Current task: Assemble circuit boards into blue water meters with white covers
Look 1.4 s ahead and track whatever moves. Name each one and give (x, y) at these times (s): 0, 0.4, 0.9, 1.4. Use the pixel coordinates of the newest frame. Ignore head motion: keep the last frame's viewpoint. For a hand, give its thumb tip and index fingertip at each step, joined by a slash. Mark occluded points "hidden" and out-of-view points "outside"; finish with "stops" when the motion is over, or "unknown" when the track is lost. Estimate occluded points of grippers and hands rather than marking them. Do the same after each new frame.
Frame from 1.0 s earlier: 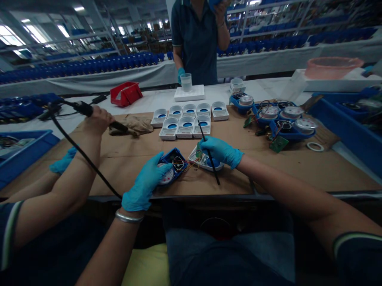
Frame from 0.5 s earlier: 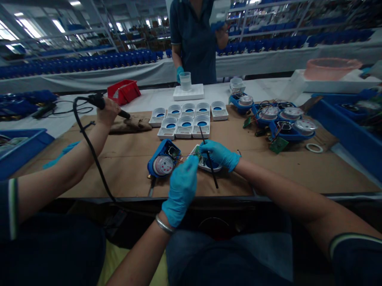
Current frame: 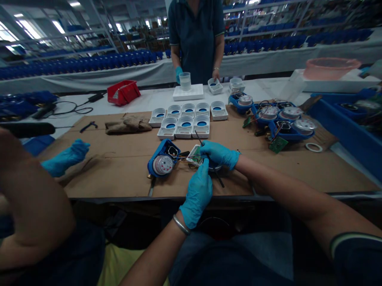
left hand: (208, 177)/(208, 161) (202, 174)/(205, 171) (197, 173)/(200, 174) (190, 158)/(191, 161)

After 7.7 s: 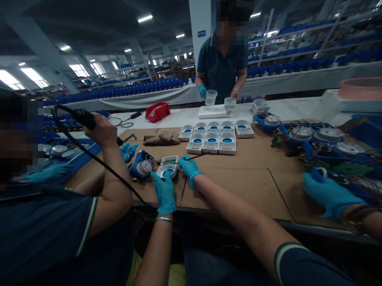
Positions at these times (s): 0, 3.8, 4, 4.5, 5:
thin black rod: (192, 158) (252, 185) (250, 184) (250, 179) (250, 179)
right hand: (182, 162)/(180, 164) (235, 167)/(231, 158) (236, 167)/(231, 161) (237, 167)/(232, 160) (236, 169)/(230, 163)

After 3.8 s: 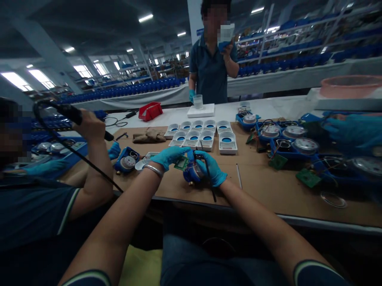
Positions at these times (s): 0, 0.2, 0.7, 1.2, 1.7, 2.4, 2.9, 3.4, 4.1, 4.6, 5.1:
blue water meter: (193, 171) (194, 168) (194, 166) (193, 167) (191, 166) (187, 165) (188, 166) stops
right hand: (196, 160)/(194, 153) (197, 160)/(194, 155) (196, 160)/(193, 154) (195, 162)/(191, 157) (192, 165)/(188, 158) stops

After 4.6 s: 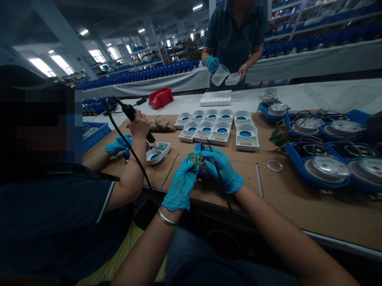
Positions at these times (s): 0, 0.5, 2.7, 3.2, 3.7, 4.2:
thin black rod: (219, 176) (220, 176) (175, 186) (161, 179) (161, 166) (160, 160)
blue water meter: (204, 163) (204, 164) (168, 164) (152, 159) (152, 165) (141, 162)
green circuit board: (193, 161) (194, 161) (156, 169) (141, 168) (140, 163) (137, 162)
left hand: (194, 161)/(195, 152) (194, 162)/(195, 152) (155, 172)/(154, 164) (142, 171)/(139, 164) (144, 167)/(136, 157) (142, 165)/(133, 155)
right hand: (204, 164)/(200, 155) (204, 164)/(201, 156) (171, 165)/(170, 153) (157, 162)/(157, 154) (146, 156)/(145, 156) (137, 156)/(139, 155)

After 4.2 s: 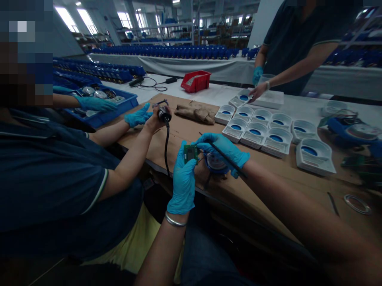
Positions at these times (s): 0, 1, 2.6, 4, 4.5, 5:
thin black rod: (227, 160) (232, 156) (227, 160) (239, 174) (239, 174) (244, 176)
blue water meter: (217, 161) (217, 161) (217, 161) (219, 149) (220, 149) (219, 156)
green circuit board: (190, 153) (192, 154) hidden (199, 150) hidden hidden
right hand: (197, 146)/(197, 145) (196, 147)/(199, 146) (205, 138)/(202, 136) (226, 156)/(224, 148) stops

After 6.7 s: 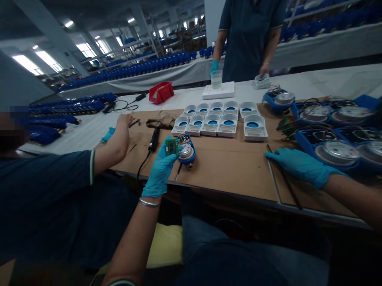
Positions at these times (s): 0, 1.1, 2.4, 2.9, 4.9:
blue water meter: (186, 151) (184, 150) (168, 159) stops
green circuit board: (172, 147) (198, 128) (198, 149) (197, 154) (190, 140)
white meter cover: (227, 126) (227, 126) (227, 126) (227, 126) (213, 157)
left hand: (178, 154)/(171, 139) (183, 143)/(183, 141) (197, 158)/(189, 145) (194, 162)/(190, 155) (184, 147)/(188, 147)

